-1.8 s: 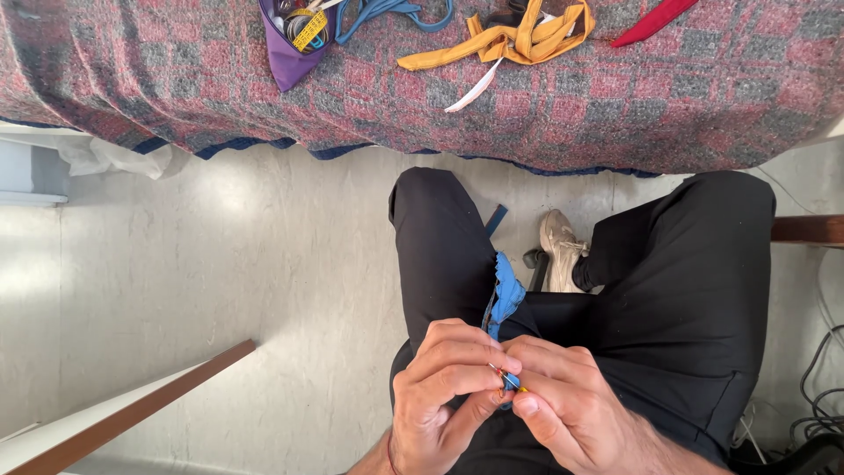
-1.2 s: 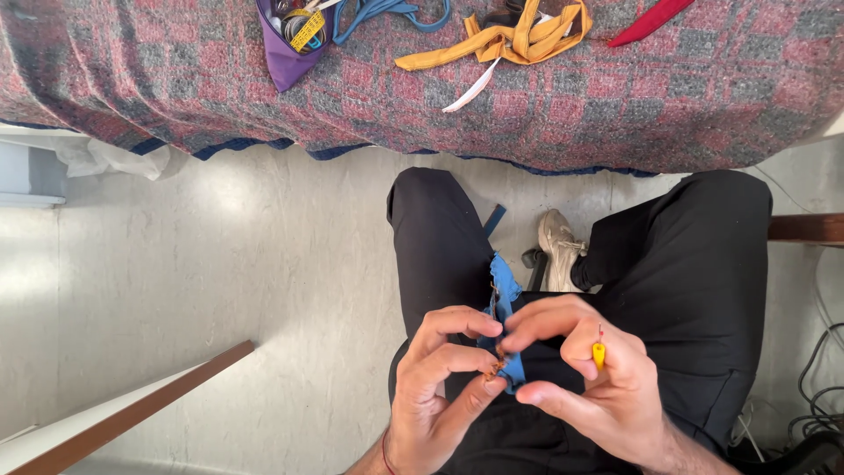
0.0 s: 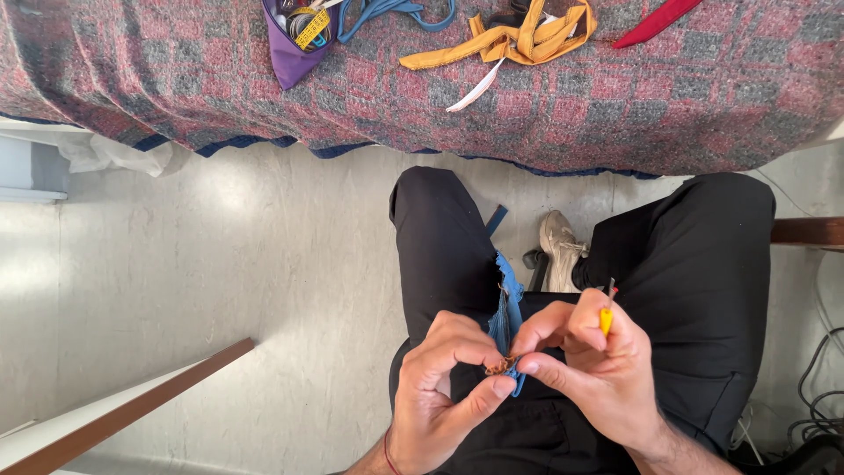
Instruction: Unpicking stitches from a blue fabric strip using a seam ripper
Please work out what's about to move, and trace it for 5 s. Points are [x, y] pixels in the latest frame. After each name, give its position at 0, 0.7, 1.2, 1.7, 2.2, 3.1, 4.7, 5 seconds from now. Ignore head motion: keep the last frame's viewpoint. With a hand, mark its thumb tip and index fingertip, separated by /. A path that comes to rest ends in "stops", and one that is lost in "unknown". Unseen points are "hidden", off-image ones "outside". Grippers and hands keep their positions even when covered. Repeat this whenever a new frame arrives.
blue fabric strip: [506, 314] [495, 298] [496, 300] [500, 296] [499, 299] [508, 311] [551, 318] [536, 313]
yellow-handled seam ripper: [605, 317] [527, 393] [532, 395] [522, 381] [590, 344] [619, 304] hidden [640, 322]
left hand: [510, 377]/[503, 371] [486, 372]/[480, 369] [486, 371]/[483, 368] [508, 383]/[502, 381] [514, 379]/[506, 369] [529, 398]/[520, 393] [521, 382]/[517, 378] [513, 368]/[513, 362]
right hand: [524, 363]/[593, 352] [519, 394]/[527, 403] [524, 395]/[534, 407] [522, 387]/[498, 400] [526, 399]/[582, 374] [546, 325]/[603, 335] outside [557, 384]/[627, 352]

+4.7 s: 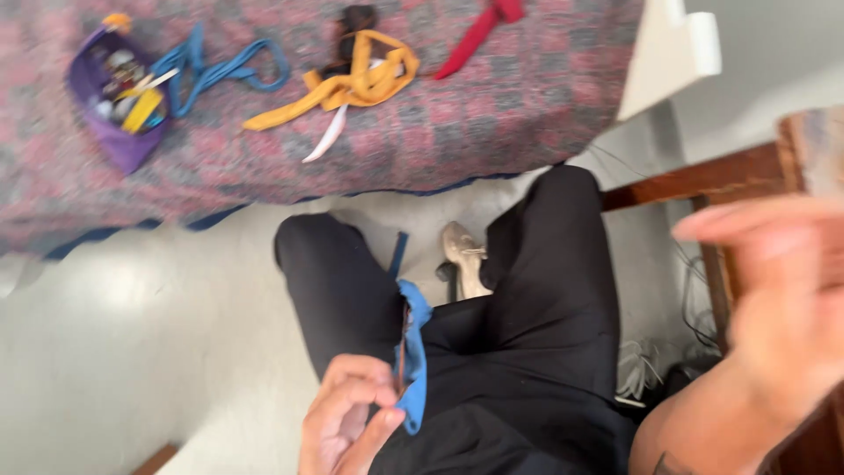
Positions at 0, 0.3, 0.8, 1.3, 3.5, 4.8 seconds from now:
blue fabric strip: [414, 340] [397, 340] [377, 354] [384, 357] [377, 347] [385, 347]
yellow-handled seam ripper: hidden [472, 325] [452, 311] [457, 304] hidden hidden
left hand: [396, 412]/[395, 407] [384, 401]/[387, 394] [387, 405]/[393, 392] [398, 416]/[390, 366] [318, 428]/[333, 420] [312, 444]/[327, 435]
right hand: [701, 255]/[742, 249] [418, 405]/[469, 355] [410, 394]/[451, 345] [422, 379]/[456, 339] [627, 240]/[635, 202] [833, 174]/[820, 165]

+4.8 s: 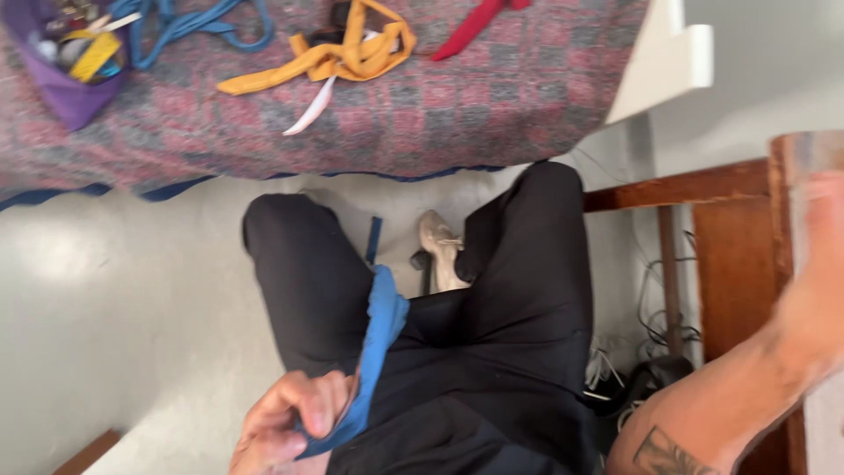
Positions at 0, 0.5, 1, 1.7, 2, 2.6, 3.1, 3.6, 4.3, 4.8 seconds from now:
blue fabric strip: [378, 336] [384, 324] [389, 322] [379, 343] [384, 342] [382, 331] [353, 334] [358, 334] [359, 331] [379, 349]
yellow-handled seam ripper: hidden hidden hidden [465, 316] [492, 344] [461, 332] [420, 424] [426, 421] [458, 375] [486, 344]
left hand: [297, 439]/[314, 429] [311, 426]/[314, 417] [375, 392]/[375, 376] [393, 405]/[378, 375] [397, 386]/[391, 378] [374, 398]/[380, 394] [366, 405]/[373, 401] [370, 414]/[374, 403] [374, 415]/[379, 404] [376, 405]/[377, 403]

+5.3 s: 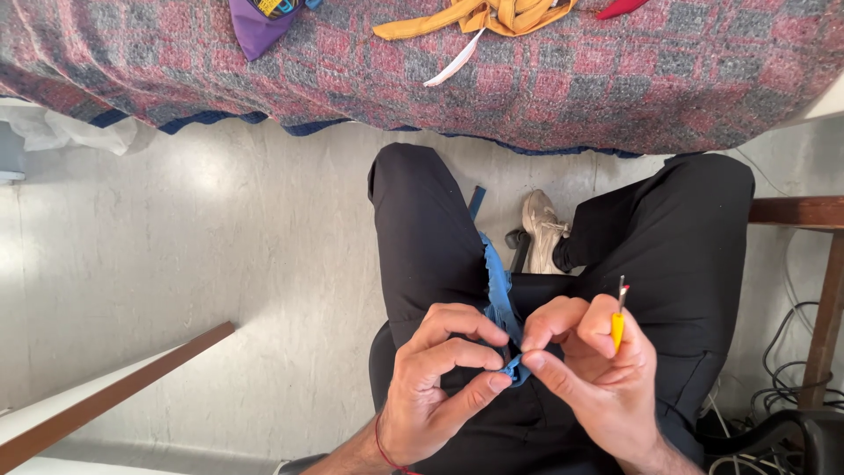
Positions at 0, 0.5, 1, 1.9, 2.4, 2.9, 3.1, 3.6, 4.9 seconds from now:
yellow-handled seam ripper: [617, 325] [528, 389] [520, 394] [527, 383] [610, 348] [615, 341] [615, 344] [614, 327] [529, 401]
left hand: [504, 375]/[500, 369] [485, 369]/[483, 361] [490, 373]/[481, 368] [488, 369]/[481, 366] [502, 378]/[498, 372] [503, 376]/[489, 370] [501, 370]/[493, 370] [500, 387]/[500, 377] [487, 375]/[485, 371]
right hand: [530, 356]/[603, 357] [533, 393]/[523, 408] [517, 396]/[518, 413] [533, 393]/[529, 416] [521, 369]/[595, 376] [525, 374]/[594, 370] [526, 376]/[596, 372] [528, 361]/[596, 356] [526, 407]/[517, 420]

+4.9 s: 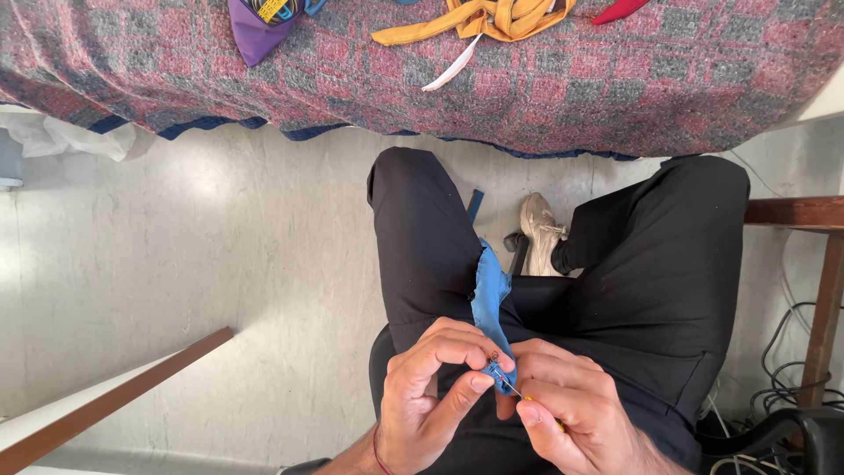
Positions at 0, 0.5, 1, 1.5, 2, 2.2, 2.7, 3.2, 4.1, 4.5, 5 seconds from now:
yellow-handled seam ripper: [529, 400] [519, 390] [520, 397] [519, 394] [520, 400] [520, 402] [528, 392] [529, 392] [520, 400] [517, 393] [591, 372]
left hand: [487, 374]/[486, 370] [494, 385]/[498, 379] [482, 378]/[483, 372] [491, 383]/[490, 380] [476, 376]/[484, 374] [480, 376]/[483, 376] [478, 381]/[483, 376] [481, 384]/[482, 378] [480, 380]/[478, 375] [497, 397]/[497, 396] [472, 373]/[482, 367]
right hand: [526, 405]/[517, 420] [519, 398]/[511, 419] [526, 402]/[511, 426] [524, 403]/[509, 423] [528, 410]/[533, 435] [526, 409]/[528, 433] [535, 400]/[518, 423] [532, 396]/[537, 424] [517, 404]/[519, 422] [518, 402]/[504, 412] [566, 399]/[588, 407]

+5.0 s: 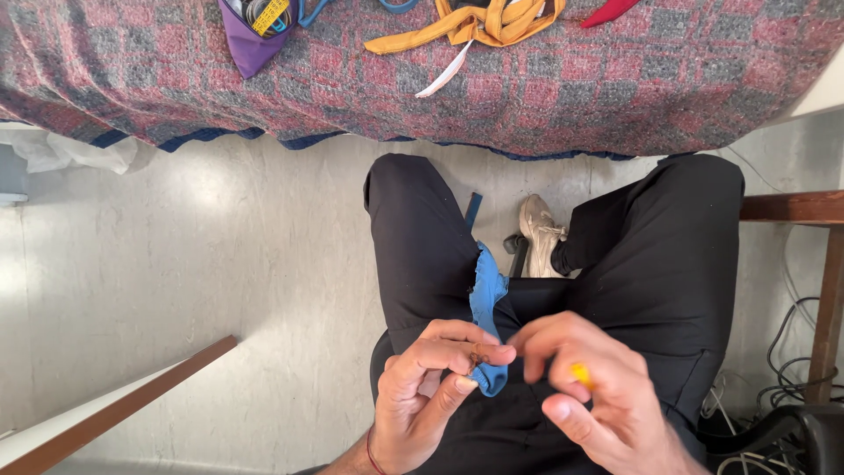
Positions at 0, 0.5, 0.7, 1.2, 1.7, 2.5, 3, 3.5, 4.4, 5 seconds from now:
blue fabric strip: [485, 301] [496, 308] [491, 310] [487, 306] [489, 304] [514, 314] [523, 309] [511, 304] [495, 312] [496, 315]
yellow-handled seam ripper: [580, 373] [621, 323] [622, 328] [594, 338] [618, 317] hidden hidden hidden [595, 314] [570, 304]
left hand: [463, 376]/[474, 370] [473, 369]/[478, 364] [474, 363]/[476, 359] [495, 365]/[488, 366] [494, 363]/[482, 345] [487, 424]/[469, 387] [482, 406]/[464, 375] [479, 370]/[458, 349] [495, 372]/[488, 369] [486, 372]/[481, 358]
right hand: [555, 401]/[578, 407] [529, 358]/[602, 357] [524, 362]/[598, 361] [494, 397]/[573, 364] [530, 349]/[588, 349] outside unknown

